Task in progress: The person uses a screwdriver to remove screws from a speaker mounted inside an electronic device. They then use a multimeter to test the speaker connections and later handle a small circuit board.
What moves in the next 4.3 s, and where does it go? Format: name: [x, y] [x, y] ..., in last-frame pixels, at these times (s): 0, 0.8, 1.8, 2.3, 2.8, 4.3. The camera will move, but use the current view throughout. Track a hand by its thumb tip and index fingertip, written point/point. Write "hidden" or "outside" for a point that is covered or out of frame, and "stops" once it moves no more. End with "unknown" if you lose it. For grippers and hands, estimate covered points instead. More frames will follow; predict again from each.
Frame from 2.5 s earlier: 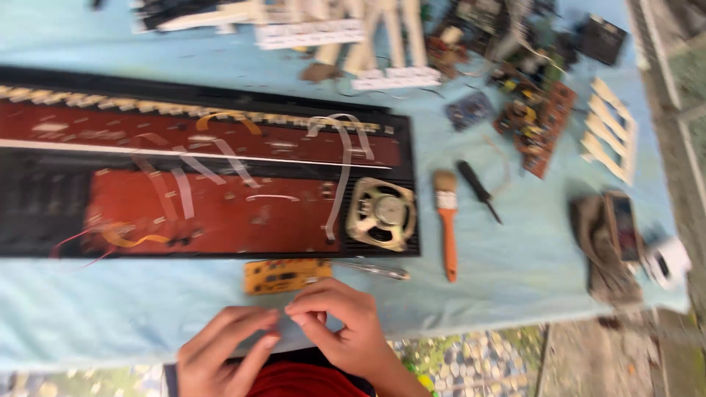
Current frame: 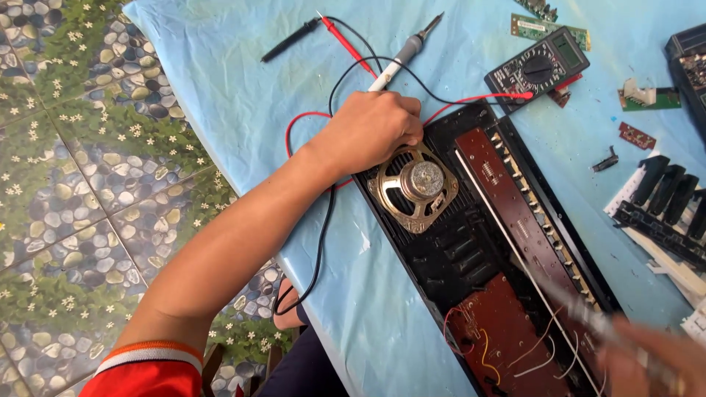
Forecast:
clear-handled tester screwdriver: [601, 325] [541, 144] [481, 130] [473, 125] [454, 118] [454, 130]
left hand: [403, 133]/[400, 144] [412, 130]/[408, 141] [408, 137]/[413, 142] stops
right hand: [610, 358]/[609, 330] [561, 144]/[563, 136] [495, 123]/[494, 123] [486, 117]/[482, 116] [456, 136]/[470, 93] [444, 132]/[482, 133]

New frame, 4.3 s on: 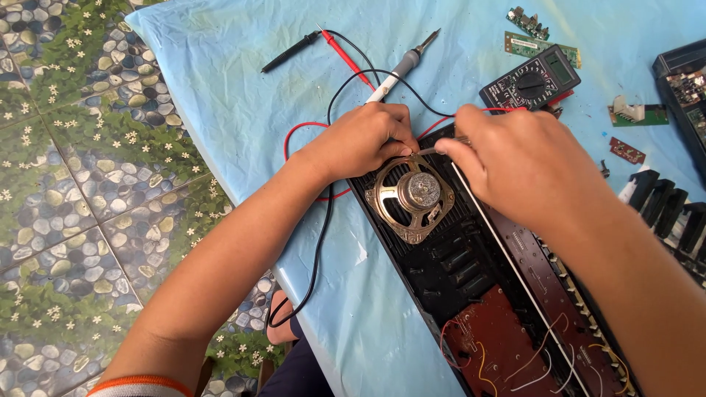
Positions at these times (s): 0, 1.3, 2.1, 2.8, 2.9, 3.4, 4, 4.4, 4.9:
clear-handled tester screwdriver: [455, 144] [466, 143] [457, 134] [444, 134] [453, 130] [458, 127] [451, 135] [442, 135] [449, 135]
right hand: [445, 147]/[483, 148] [470, 128]/[490, 143] [466, 133]/[481, 126] [446, 116]/[495, 114] [455, 140]/[465, 109] [448, 131]/[477, 109] [455, 142]/[475, 126] [447, 137]/[488, 129] [454, 139]/[490, 130]

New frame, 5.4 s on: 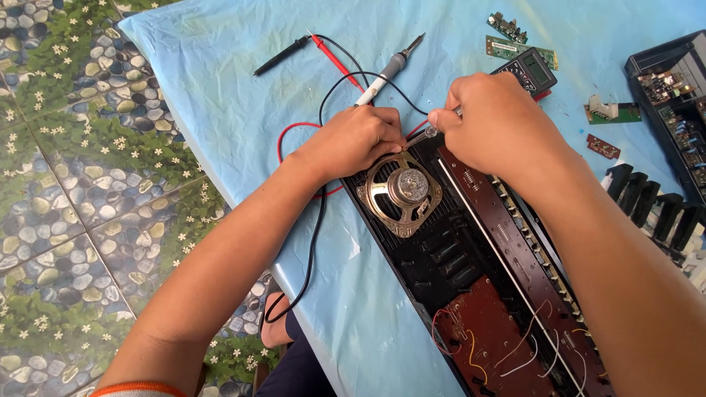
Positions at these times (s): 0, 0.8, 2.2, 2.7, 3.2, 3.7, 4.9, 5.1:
clear-handled tester screwdriver: [434, 130] [438, 128] [434, 129] [434, 134] [431, 124] hidden [421, 146] [419, 145]
left hand: [398, 146]/[403, 152] [432, 155]/[408, 133] [437, 145]/[419, 143] [438, 148]/[424, 147] [435, 154]/[409, 146] [432, 141]/[412, 147] [387, 160]/[394, 148] [386, 168]/[395, 147]
right hand: [436, 113]/[453, 122] [440, 132]/[455, 124] [448, 125]/[482, 131] [445, 132]/[480, 134] [449, 139]/[429, 136] [439, 132]/[454, 148] [464, 139]/[457, 145] [455, 141]/[455, 145]

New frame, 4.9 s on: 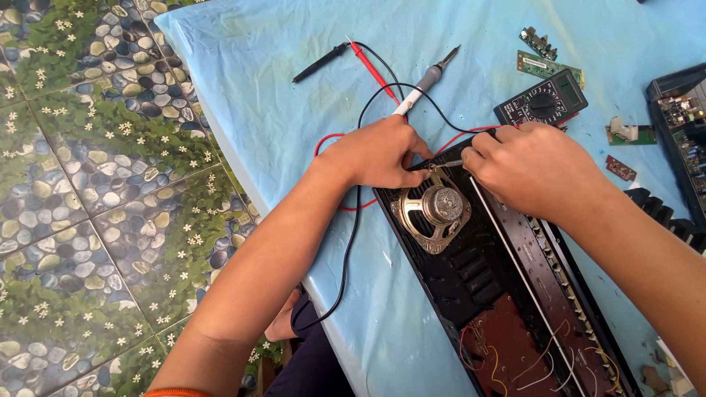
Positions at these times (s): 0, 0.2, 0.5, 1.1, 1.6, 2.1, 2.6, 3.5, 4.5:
right hand: [501, 160]/[493, 165] [491, 161]/[492, 165] [473, 161]/[491, 164] [490, 159]/[488, 162] [472, 143]/[479, 164] [450, 146]/[475, 156] [468, 159]/[486, 160] [475, 152]/[480, 156] [468, 154]/[479, 175]

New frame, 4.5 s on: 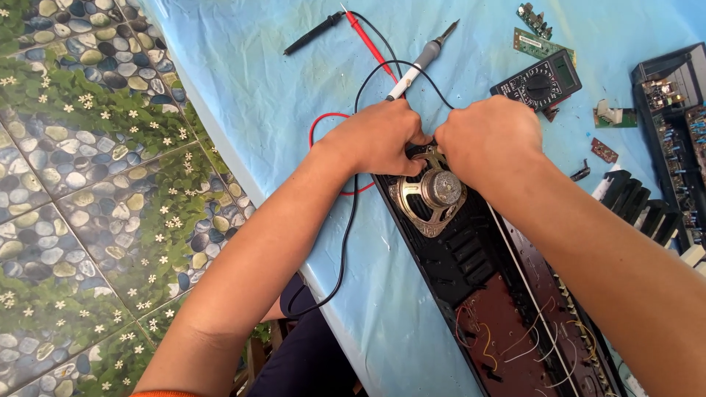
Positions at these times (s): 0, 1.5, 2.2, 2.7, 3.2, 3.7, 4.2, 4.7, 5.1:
clear-handled tester screwdriver: hidden [506, 131] outside outside outside outside outside outside outside
left hand: [416, 166]/[426, 152] [418, 164]/[448, 149] [462, 163]/[493, 144] outside outside outside outside outside outside
right hand: [469, 139]/[480, 160] [524, 153]/[557, 163] outside outside outside outside outside outside outside

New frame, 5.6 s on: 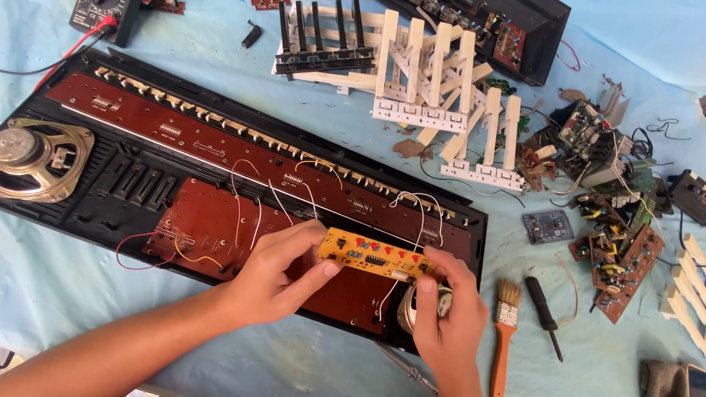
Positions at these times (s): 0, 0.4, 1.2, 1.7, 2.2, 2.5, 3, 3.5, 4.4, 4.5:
small yellow circuit board: [377, 257] [359, 268] [340, 269] [338, 293] [329, 289] [325, 286] [328, 278] stops
left hand: [334, 264]/[334, 255] [321, 261]/[316, 277] [301, 263]/[304, 271] [300, 295]/[297, 274] [295, 284]/[290, 275] [286, 274]/[284, 269] [291, 269]/[284, 270] [285, 270]/[285, 262] [295, 273]/[288, 271] [294, 272]/[287, 270]
right hand: [428, 280]/[430, 254] [414, 287]/[410, 265] [393, 304]/[412, 259] [404, 326]/[383, 303] [395, 324]/[378, 294] [398, 318]/[380, 298] [395, 303]/[379, 287] [395, 312]/[378, 287] [395, 318]/[380, 288] [395, 320]/[378, 288]

